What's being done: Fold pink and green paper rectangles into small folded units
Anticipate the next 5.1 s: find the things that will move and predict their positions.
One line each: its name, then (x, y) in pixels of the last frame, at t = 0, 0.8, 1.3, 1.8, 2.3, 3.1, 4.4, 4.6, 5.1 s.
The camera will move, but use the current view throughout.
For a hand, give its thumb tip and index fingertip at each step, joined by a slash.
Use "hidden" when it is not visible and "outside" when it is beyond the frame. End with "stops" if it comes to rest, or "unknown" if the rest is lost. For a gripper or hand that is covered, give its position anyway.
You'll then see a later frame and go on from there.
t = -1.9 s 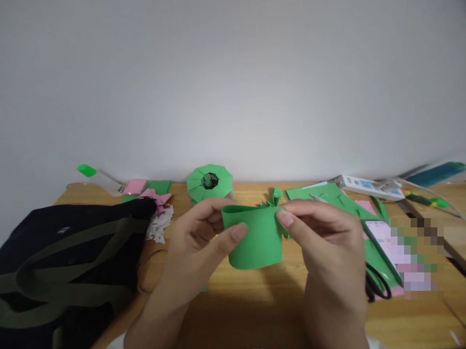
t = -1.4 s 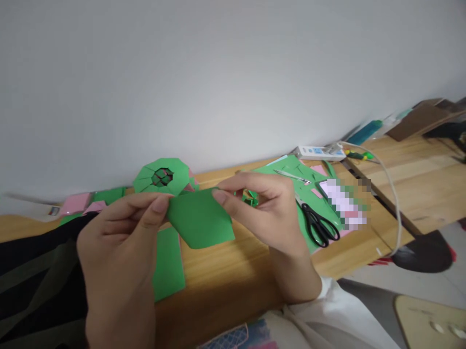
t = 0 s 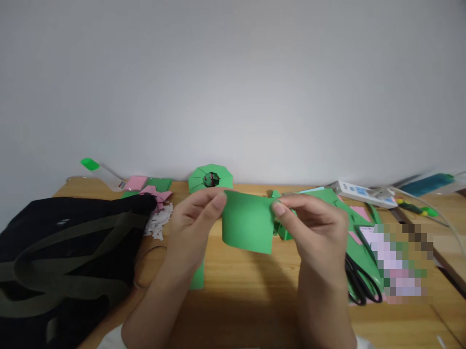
green paper rectangle: (248, 222) (248, 234) (251, 247) (255, 258) (278, 241) (249, 204) (262, 238) (262, 240) (267, 249)
left hand: (228, 195)/(230, 194) (238, 213)/(241, 218) (250, 226)/(256, 237) (253, 232)/(260, 243) (228, 207)/(233, 209) (244, 211)/(247, 185) (260, 234)/(256, 233) (271, 246)/(264, 240) (261, 231)/(260, 239)
right hand: (274, 205)/(274, 208) (275, 244)/(278, 256) (263, 229)/(262, 235) (267, 236)/(268, 240) (290, 216)/(293, 221) (262, 213)/(266, 224) (270, 230)/(269, 223) (269, 232)/(273, 237) (267, 231)/(271, 237)

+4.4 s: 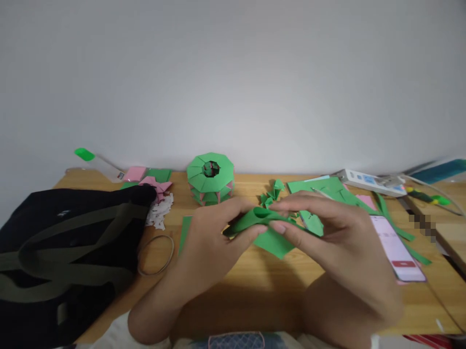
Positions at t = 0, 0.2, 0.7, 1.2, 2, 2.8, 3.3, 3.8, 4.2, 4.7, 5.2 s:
green paper rectangle: (265, 229) (265, 230) (270, 240) (270, 239) (263, 233) (262, 224) (261, 235) (264, 237) (275, 235) (264, 214) (284, 209)
left hand: (263, 224)/(258, 223) (274, 237)/(266, 231) (263, 221)/(263, 230) (263, 221)/(263, 229) (248, 207)/(254, 214) (241, 197)/(239, 201) (254, 203)/(258, 216) (264, 204)/(264, 215) (263, 200)/(263, 207) (242, 178)/(236, 183) (259, 191)/(252, 195)
right hand: (273, 220)/(272, 213) (272, 222)/(277, 228) (270, 221)/(274, 228) (270, 220)/(274, 230) (270, 221)/(274, 232) (275, 213)/(280, 214) (272, 210)/(271, 210) (292, 206)/(293, 211) (297, 205)/(296, 210) (277, 194)/(270, 198) (329, 197)/(287, 188)

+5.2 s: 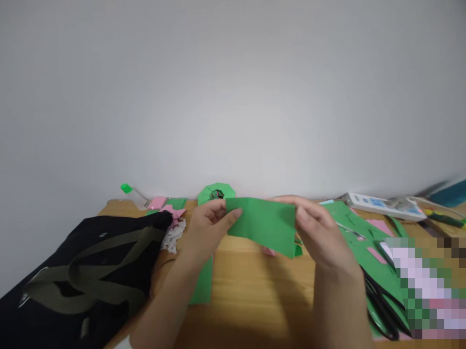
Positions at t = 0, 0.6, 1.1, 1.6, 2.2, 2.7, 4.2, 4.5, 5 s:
green paper rectangle: (264, 223) (246, 223) (239, 219) (243, 221) (239, 231) (242, 231) (245, 227) (244, 226) (242, 222)
left hand: (246, 210)/(242, 214) (242, 217)/(236, 214) (235, 224)/(239, 210) (241, 214)/(243, 214) (242, 219)/(242, 221) (242, 218)/(244, 223) (243, 214)/(248, 219) (243, 212)/(246, 214) (241, 209)/(241, 211)
right hand: (287, 211)/(266, 207) (231, 251)/(240, 199) (226, 238)/(236, 196) (242, 217)/(246, 209) (236, 236)/(240, 214) (248, 221)/(252, 217) (253, 209)/(256, 210) (251, 208)/(254, 210) (252, 210)/(253, 215)

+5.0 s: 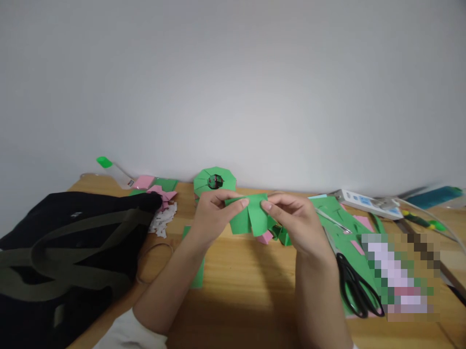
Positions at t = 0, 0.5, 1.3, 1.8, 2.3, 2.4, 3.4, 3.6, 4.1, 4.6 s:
green paper rectangle: (248, 214) (250, 231) (249, 212) (248, 242) (237, 293) (240, 293) (260, 261) (256, 258) (251, 268) (247, 269)
left hand: (248, 200)/(247, 202) (252, 212)/(255, 221) unknown
right hand: (262, 203)/(261, 208) (250, 218)/(255, 233) (263, 198)/(262, 203) (259, 260)/(266, 263) (260, 289)/(258, 263) (254, 288)/(255, 273) (270, 274)/(278, 256) (263, 272)/(272, 246) (254, 274)/(249, 271) (247, 276)/(245, 274)

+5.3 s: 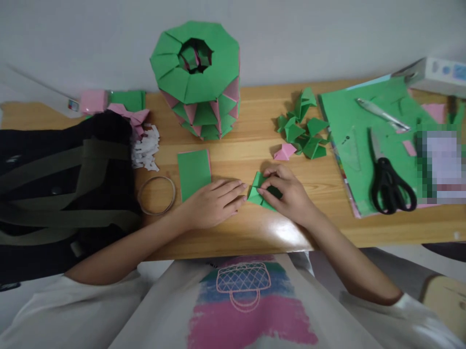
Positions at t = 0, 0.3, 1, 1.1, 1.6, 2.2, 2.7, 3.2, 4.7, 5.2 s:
left hand: (238, 210)/(244, 200) (240, 216)/(250, 199) (240, 216)/(248, 202) (240, 216)/(247, 202) (240, 217)/(247, 202) stops
right hand: (260, 189)/(262, 192) (260, 189)/(262, 192) (259, 188)/(262, 192) (259, 188)/(262, 192) (260, 187)/(261, 192) (259, 187)/(261, 192) (262, 202)/(257, 194) (259, 215)/(257, 196) (277, 192)/(274, 196) (275, 186)/(274, 193)

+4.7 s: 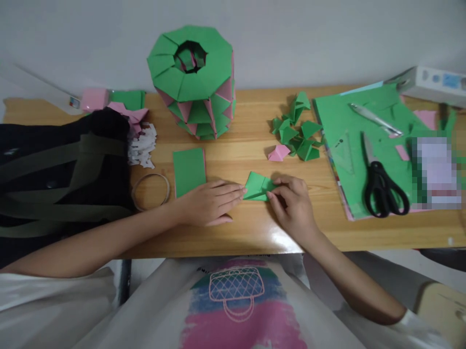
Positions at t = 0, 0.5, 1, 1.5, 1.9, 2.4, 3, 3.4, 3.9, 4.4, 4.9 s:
left hand: (234, 220)/(242, 199) (235, 218)/(245, 200) (234, 218)/(242, 201) (229, 212)/(239, 204) (236, 219)/(246, 200) (239, 223)/(244, 201) (249, 234)/(251, 199) (251, 233)/(252, 199) (251, 233)/(251, 199) (250, 234)/(251, 199) (232, 220)/(241, 203)
right hand: (270, 193)/(268, 196) (268, 186)/(267, 193) (268, 186)/(268, 193) (267, 186)/(269, 194) (267, 187)/(270, 195) (267, 187)/(271, 196) (267, 186)/(270, 196) (267, 186)/(269, 195) (254, 222)/(256, 202) (263, 218)/(266, 200) (268, 216)/(271, 199)

